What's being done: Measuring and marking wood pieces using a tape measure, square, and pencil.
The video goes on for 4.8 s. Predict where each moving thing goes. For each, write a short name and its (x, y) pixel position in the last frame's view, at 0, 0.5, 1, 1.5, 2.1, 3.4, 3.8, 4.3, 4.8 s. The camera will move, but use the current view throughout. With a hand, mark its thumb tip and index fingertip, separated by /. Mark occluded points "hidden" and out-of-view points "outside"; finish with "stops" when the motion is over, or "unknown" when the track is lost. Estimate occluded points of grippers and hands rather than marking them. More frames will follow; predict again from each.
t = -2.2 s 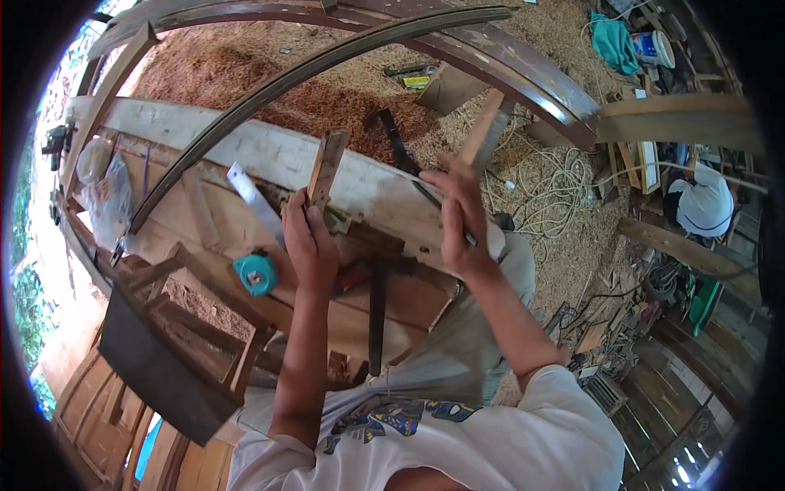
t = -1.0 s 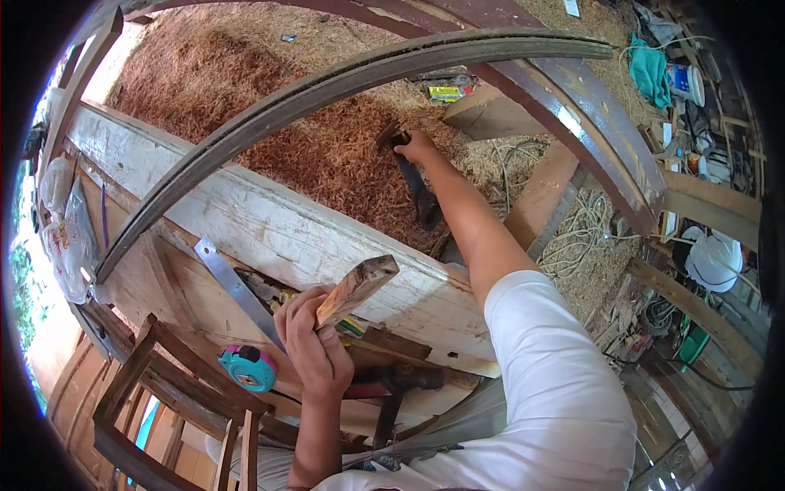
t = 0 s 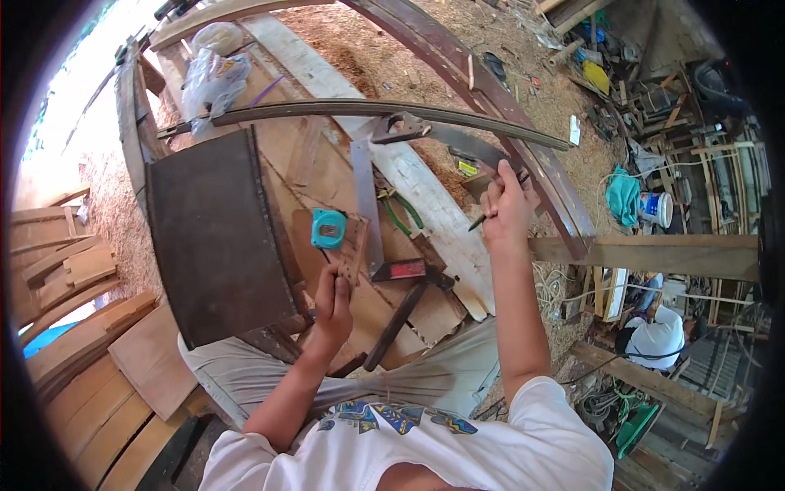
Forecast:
short wooden stick: (351, 252) (352, 271) (353, 288) (336, 297) (378, 370) (365, 400) (369, 401) (370, 395) (370, 394)
black marking pen: (497, 203) (383, 147) (438, 241) (448, 244) hidden (474, 431) stops
hand saw with dark handle: (448, 137) (340, 103) (340, 126) (340, 126) (340, 126) hidden hidden hidden hidden
steel try square with red and black handle: (368, 218) (368, 218) (368, 218) (378, 212) (418, 384) (390, 387) (399, 385) (398, 386) (398, 380)
left hand: (343, 275)/(348, 264) (341, 296)/(347, 292) (342, 305)/(345, 297) (332, 301)/(331, 292) (378, 373)/(383, 358) (386, 408)/(376, 398) (390, 410)/(380, 396) stops
right hand: (504, 157)/(506, 166) (370, 111)/(369, 112) (424, 236)/(432, 233) (407, 264)/(404, 242) (428, 423)/(431, 408) (420, 437)/(427, 420) (420, 435)/(428, 419) (420, 437)/(429, 420) (513, 433)/(486, 409)

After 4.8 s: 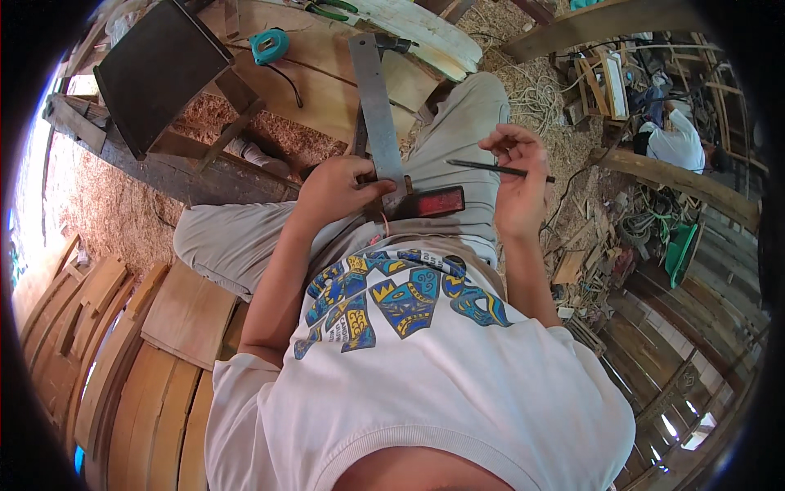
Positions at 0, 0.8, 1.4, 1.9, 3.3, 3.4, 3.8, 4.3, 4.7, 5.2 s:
black marking pen: (499, 169) (435, 175) stops
right hand: (546, 143)/(498, 127) (419, 183)/(428, 176) stops

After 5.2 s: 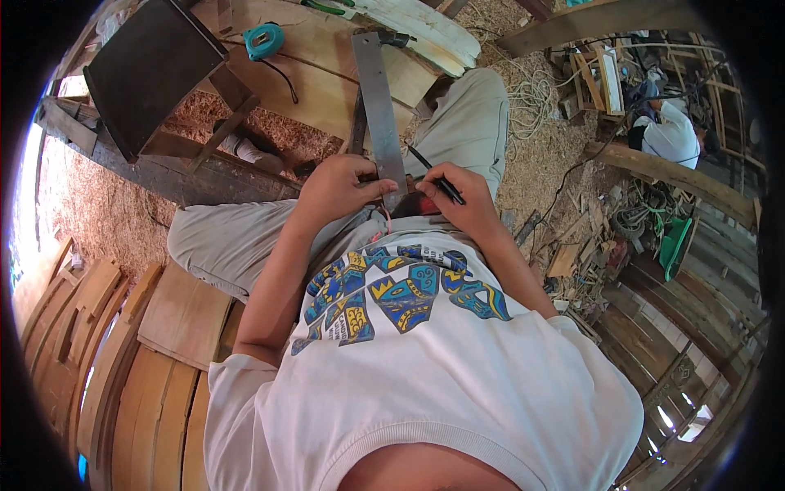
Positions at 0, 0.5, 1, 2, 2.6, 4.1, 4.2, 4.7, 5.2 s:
black marking pen: (435, 174) (437, 175) (435, 174) (451, 182) (448, 183) (449, 200) (449, 183) (450, 163) (439, 159)
right hand: (421, 186)/(428, 179) (421, 186)/(428, 178) (421, 186)/(428, 178) (431, 176)/(438, 174) (426, 179)/(435, 176) (423, 199)/(432, 196) (422, 187)/(430, 185) (429, 164)/(438, 166) (416, 163)/(426, 163)

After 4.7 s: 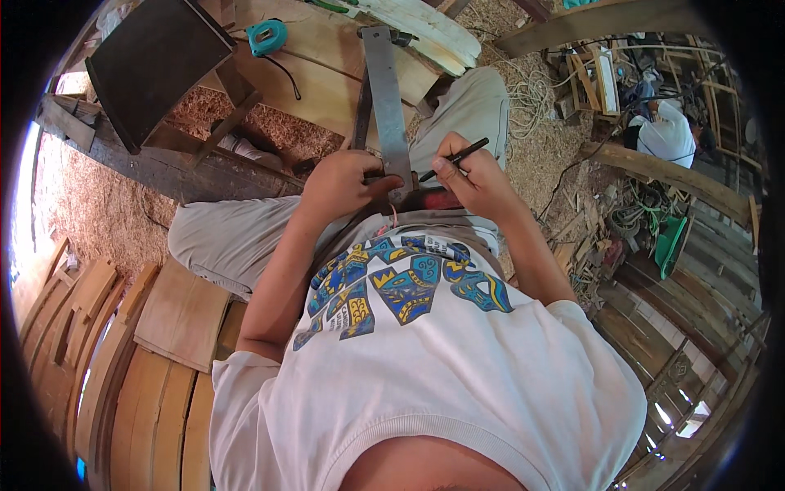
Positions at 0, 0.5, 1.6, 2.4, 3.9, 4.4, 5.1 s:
black marking pen: (454, 160) (443, 156) (446, 164) (492, 150) (449, 182) stops
steel try square with red and black handle: (390, 123) (389, 123) (388, 125) (463, 99) (391, 127) stops
left hand: (401, 183)/(376, 176) (399, 182)/(374, 176) (398, 183)/(373, 176) (390, 173)/(379, 167) (393, 168)/(376, 172) (393, 165)/(379, 169) (404, 178)/(381, 173)
right hand: (433, 160)/(442, 163) (420, 159)/(429, 160) (429, 167)/(430, 159) (469, 147)/(469, 146) (425, 210)/(432, 178) stops

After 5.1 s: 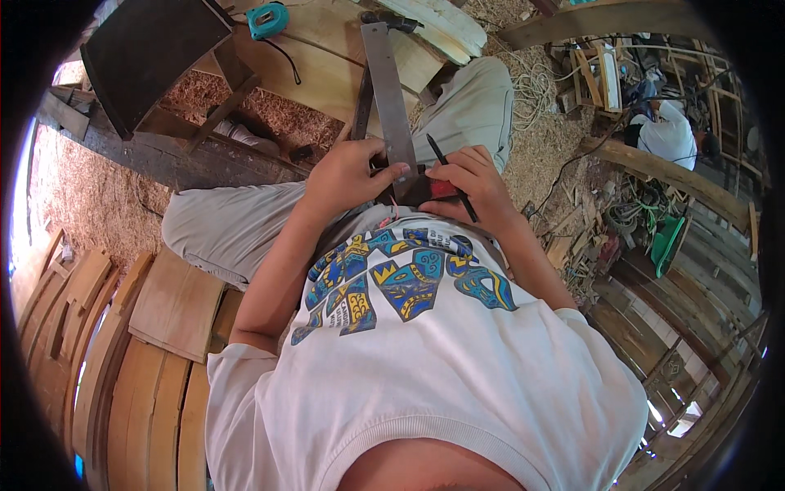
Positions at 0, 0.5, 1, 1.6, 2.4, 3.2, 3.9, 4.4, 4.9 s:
short wooden stick: (379, 163) (380, 165) (380, 168) (382, 179) stops
black marking pen: (451, 178) (452, 179) (452, 181) (465, 181) (464, 178) (469, 173) (465, 174) (469, 180) (472, 183)
left hand: (405, 167)/(382, 161) (406, 169)/(380, 163) (405, 173)/(382, 166) (408, 180)/(387, 171) (408, 183)/(381, 176) (408, 183)/(377, 178) (410, 184)/(377, 178) (406, 182)/(377, 177) (398, 182)/(380, 174)
right hand: (429, 206)/(434, 172) (428, 209)/(434, 173) (427, 210)/(434, 175) (440, 202)/(442, 174) (450, 174)/(445, 157) (442, 177)/(445, 176) (437, 180)/(441, 178) (443, 177)/(444, 175) (442, 183)/(443, 178)

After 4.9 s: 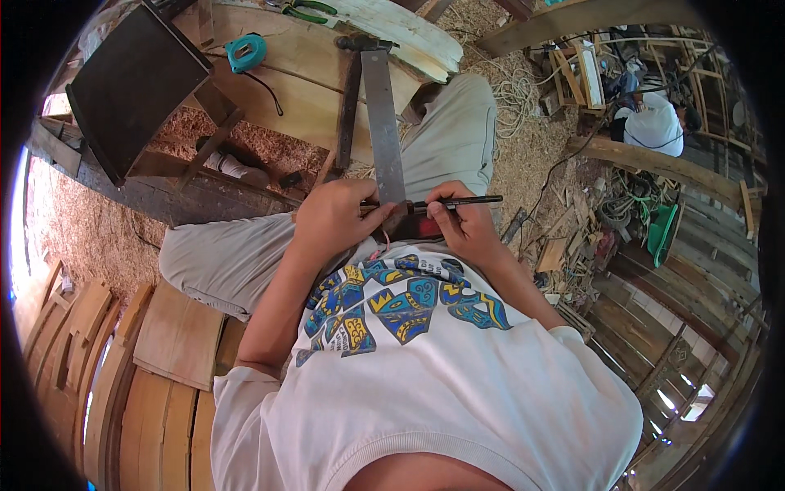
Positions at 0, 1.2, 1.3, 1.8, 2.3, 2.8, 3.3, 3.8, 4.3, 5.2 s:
short wooden stick: (369, 206) (368, 162) (369, 159) (366, 163) (362, 185) (363, 194) (358, 201) (358, 207) stops
black marking pen: (457, 201) (498, 168) (495, 172) (467, 195) (437, 203) (435, 206) (433, 209) stops
steel try square with red and black handle: (385, 146) (459, 118) (456, 117) (434, 127) (368, 136) (366, 142) (363, 139) (362, 145) stops
left hand: (386, 206)/(368, 200) (367, 175)/(358, 164) (369, 175)/(361, 163) (372, 172)/(366, 142) (364, 191)/(372, 167) (381, 202)/(374, 185) (382, 206)/(376, 193) (381, 213)/(382, 197) stops
right hand: (429, 204)/(429, 199) (479, 154)/(470, 155) (476, 157)/(470, 159) (433, 198)/(454, 175) (413, 229)/(420, 191) (413, 232)/(415, 194) (416, 235)/(414, 200) (415, 241)/(414, 205) stops

